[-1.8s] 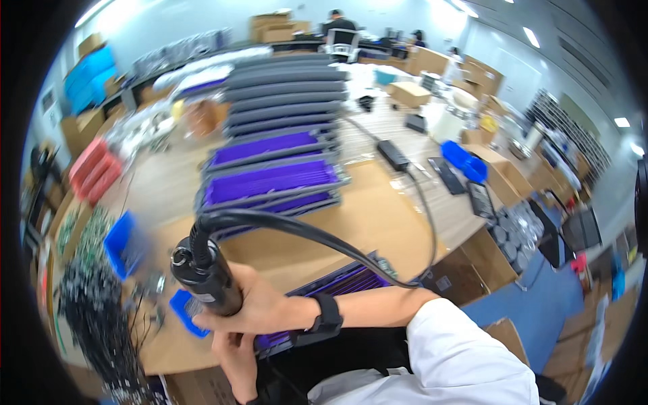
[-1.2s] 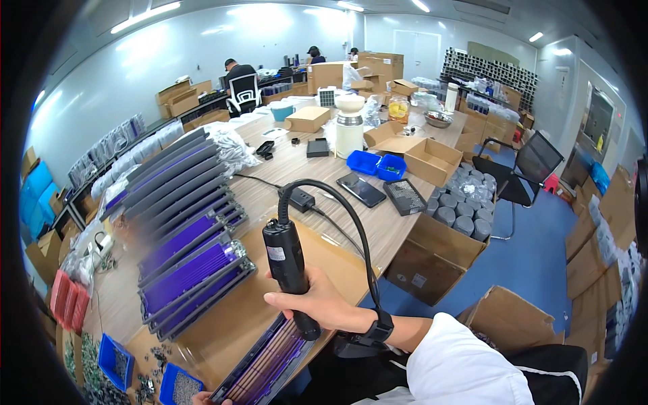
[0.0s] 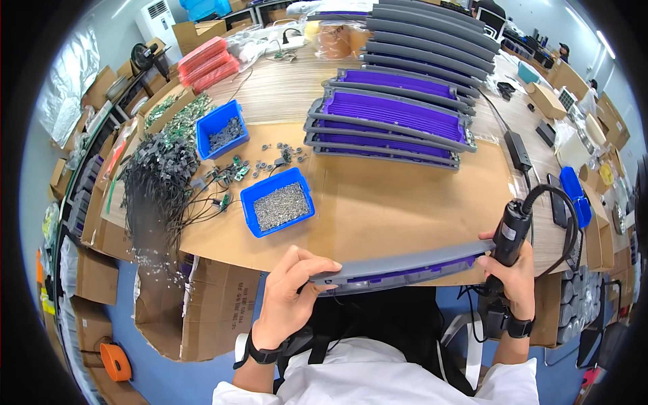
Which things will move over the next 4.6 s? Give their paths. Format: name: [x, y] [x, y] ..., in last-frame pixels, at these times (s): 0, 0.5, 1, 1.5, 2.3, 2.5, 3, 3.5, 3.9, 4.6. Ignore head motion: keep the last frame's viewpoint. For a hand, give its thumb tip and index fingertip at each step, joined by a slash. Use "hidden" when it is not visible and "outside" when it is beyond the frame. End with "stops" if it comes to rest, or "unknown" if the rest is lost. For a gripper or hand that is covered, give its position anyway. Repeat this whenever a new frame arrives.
black corded electric screwdriver: [508, 243] [512, 259] [476, 273] [546, 255] [533, 181] [543, 163] [424, 135] [480, 227] [455, 254] [440, 259]
purple and gray plastic housing: [403, 269] [408, 272] [373, 277] [473, 184] [501, 156] [501, 148] stops
purple and gray plastic housing: [393, 115] [393, 115] [393, 115] [393, 115] [393, 115] [393, 115] [389, 111] [409, 187] [400, 219] [400, 220]
left hand: [320, 283]/[336, 265] [319, 288]/[335, 279] [296, 266]/[282, 229] [296, 282]/[338, 155] [350, 282]/[355, 270] [351, 284]/[355, 271] [358, 281]/[361, 269] [271, 252]/[269, 228] [252, 179]/[249, 172] [268, 167]/[264, 164]
right hand: [479, 261]/[486, 237] [483, 268]/[493, 246] [473, 278]/[484, 245] [520, 258]/[531, 244] [518, 183]/[524, 190] [523, 159]/[531, 169] [443, 147]/[435, 120] [490, 228]/[482, 201] [469, 259]/[459, 236] [455, 267]/[446, 240]

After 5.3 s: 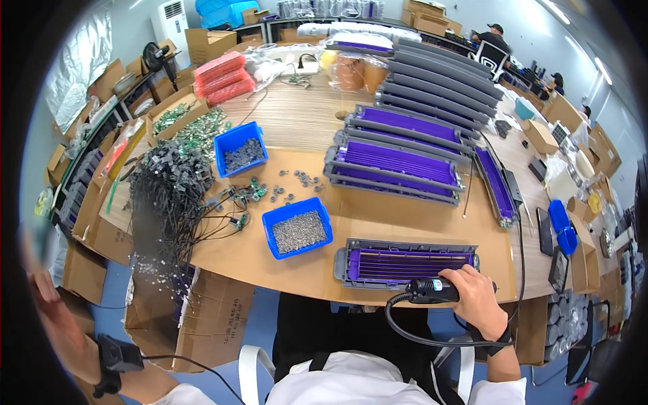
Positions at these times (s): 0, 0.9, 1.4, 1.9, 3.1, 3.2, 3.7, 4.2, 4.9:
black corded electric screwdriver: [440, 291] [383, 230] [358, 226] [351, 244] [350, 243] [350, 244] [338, 247] [333, 249] [370, 184]
purple and gray plastic housing: [407, 264] [394, 275] [394, 275] [395, 279] [393, 285] [393, 285] [386, 285] [379, 286] [373, 283]
small circuit board with gray cover and black wire: [42, 235] [360, 270] [357, 253] [353, 264] [344, 272] [344, 272] [337, 272] [333, 274] [325, 273]
right hand: [451, 295]/[443, 275] [379, 271]/[377, 229] [375, 244]/[374, 223] [371, 255]/[364, 233] [358, 264]/[361, 237] [358, 264]/[359, 237] [356, 264]/[346, 238] [350, 267]/[335, 238] [324, 199]/[335, 166]

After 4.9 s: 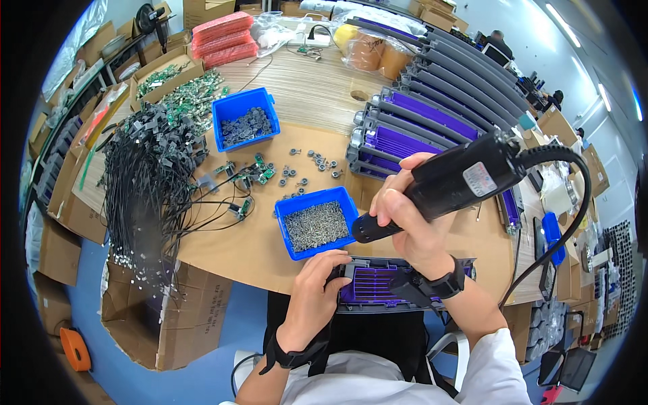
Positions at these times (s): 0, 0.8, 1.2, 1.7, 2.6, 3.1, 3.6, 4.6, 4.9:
black corded electric screwdriver: [440, 186] [416, 190] [431, 185] [435, 189] [439, 192] [436, 193] [435, 193] [465, 198] [461, 213]
left hand: [345, 279]/[345, 261] [345, 281]/[347, 261] [343, 281]/[344, 251] [345, 282]/[344, 241] [344, 281]/[344, 243] [344, 282]/[345, 242] [344, 280]/[346, 241] [344, 281]/[348, 252] [344, 280]/[349, 256]
right hand: [381, 196]/[399, 157] [360, 197]/[373, 165] [387, 186]/[404, 155] [393, 188]/[410, 155] [389, 195]/[404, 158] [381, 198]/[398, 162] [378, 199]/[396, 162] [400, 209]/[418, 168] [391, 230]/[408, 191]

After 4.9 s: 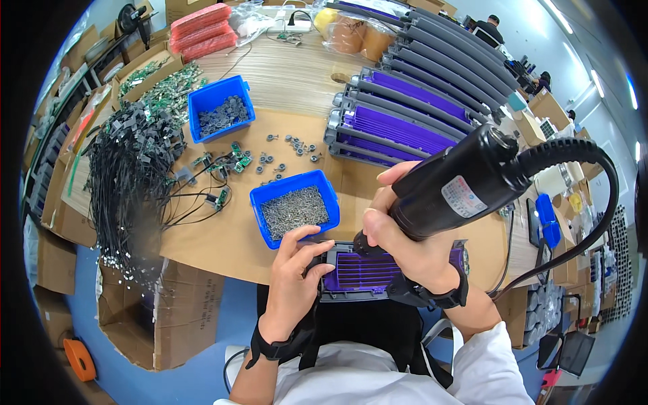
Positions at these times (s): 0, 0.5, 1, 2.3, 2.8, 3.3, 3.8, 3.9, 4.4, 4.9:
black corded electric screwdriver: [446, 192] [446, 198] [430, 201] [457, 168] [381, 156] [385, 157] [387, 157] [398, 160] [415, 164] [418, 164]
left hand: [328, 268]/[331, 243] [331, 268]/[336, 243] [334, 267]/[337, 242] [339, 268]/[338, 243] [338, 266]/[338, 244] [339, 266]/[338, 246] [339, 266]/[338, 245] [338, 266]/[336, 244] [339, 268]/[326, 225] [338, 267]/[326, 225]
right hand: [369, 214]/[386, 170] [368, 216]/[387, 173] [357, 225]/[374, 184] [391, 175]/[407, 126] [328, 166]/[341, 132] [329, 169]/[343, 135] [335, 169]/[349, 134] [340, 168]/[356, 133] [352, 167]/[372, 128] [356, 169]/[374, 128]

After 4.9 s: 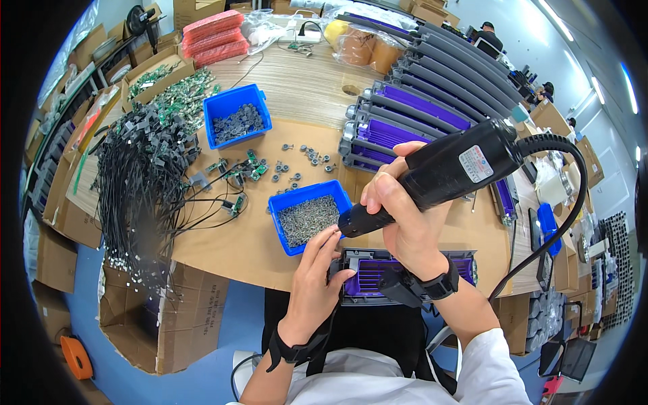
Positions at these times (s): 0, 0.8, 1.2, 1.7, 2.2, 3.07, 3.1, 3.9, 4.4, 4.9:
black corded electric screwdriver: [433, 176] [451, 187] [438, 222] [424, 225] [406, 212] [376, 215] [384, 211] [454, 274] [478, 297] [543, 232]
purple and gray plastic housing: [401, 277] [401, 278] [400, 280] [400, 280] [402, 278] [403, 278] [405, 278] [411, 289] [448, 285] [512, 214]
left hand: [350, 273]/[340, 233] [350, 275]/[345, 248] [350, 271]/[345, 250] [349, 274]/[344, 252] [349, 274]/[345, 251] [348, 275]/[345, 256] [348, 274]/[345, 254] [367, 292]/[366, 271] [379, 300]/[391, 285] [431, 275]/[400, 203]
right hand: [378, 180]/[393, 142] [389, 192]/[405, 150] [359, 238]/[379, 194] [351, 239]/[369, 201] [337, 243]/[355, 212] [326, 248]/[334, 202] [334, 243]/[345, 196] [464, 277]/[463, 255] [488, 285]/[493, 270] [534, 248]/[547, 232]

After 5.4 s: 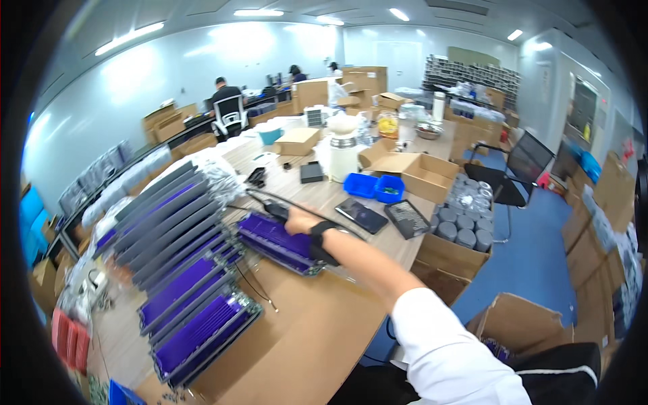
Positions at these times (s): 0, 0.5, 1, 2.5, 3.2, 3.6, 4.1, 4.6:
black corded electric screwdriver: [286, 215] [251, 231] [213, 330] [271, 337] [307, 365] [307, 383] stops
purple and gray plastic housing: [280, 243] [265, 253] stops
purple and gray plastic housing: [202, 331] [202, 331] [192, 335] [280, 395] [285, 404] stops
purple and gray plastic housing: hidden hidden hidden [237, 354] [253, 361] stops
right hand: [295, 225]/[296, 220] [259, 251]/[261, 230] [227, 325]/[209, 320] [287, 327]/[259, 329] [321, 358]/[290, 359] [327, 375]/[291, 378] stops

